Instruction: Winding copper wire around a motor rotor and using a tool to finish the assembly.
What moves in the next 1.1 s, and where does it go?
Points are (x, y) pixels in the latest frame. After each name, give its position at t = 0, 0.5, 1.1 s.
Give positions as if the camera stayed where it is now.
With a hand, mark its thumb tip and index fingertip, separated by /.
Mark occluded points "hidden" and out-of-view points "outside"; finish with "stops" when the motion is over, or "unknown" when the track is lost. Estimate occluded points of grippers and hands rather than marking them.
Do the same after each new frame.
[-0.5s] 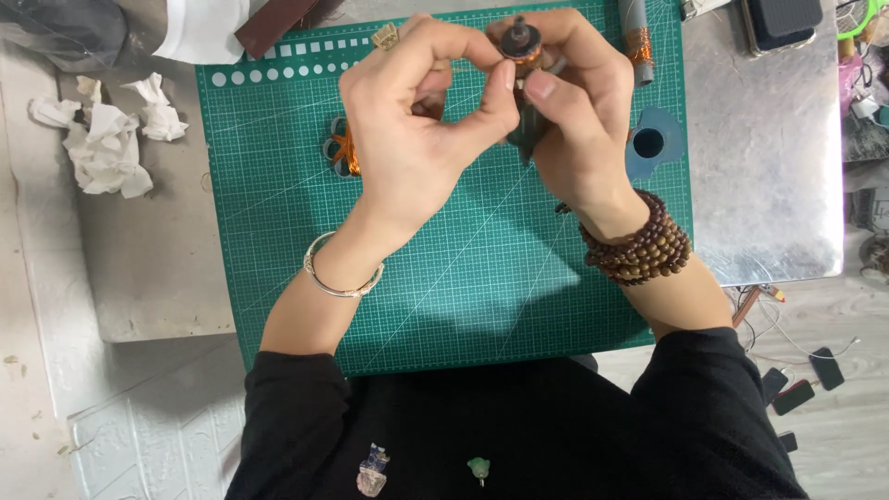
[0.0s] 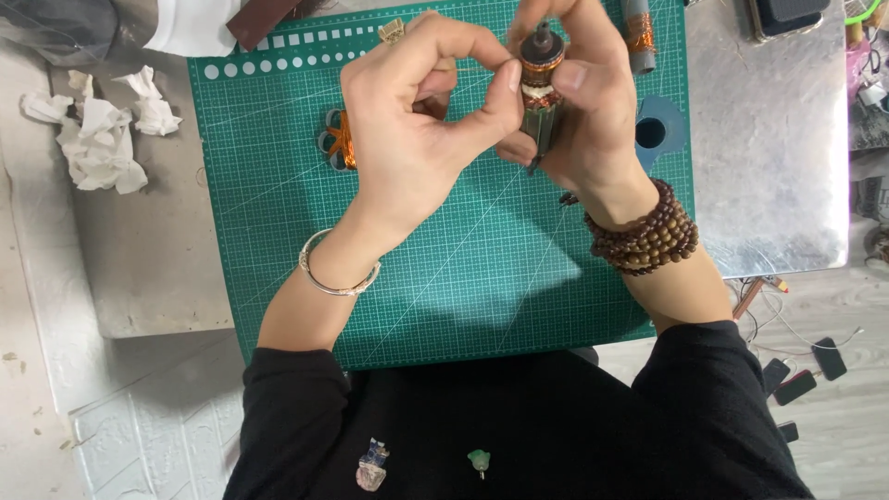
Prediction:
motor rotor with copper windings: (539, 94) (524, 83) (530, 92)
right hand: (549, 68)/(526, 41) (539, 67)/(490, 50) (540, 67)/(485, 55)

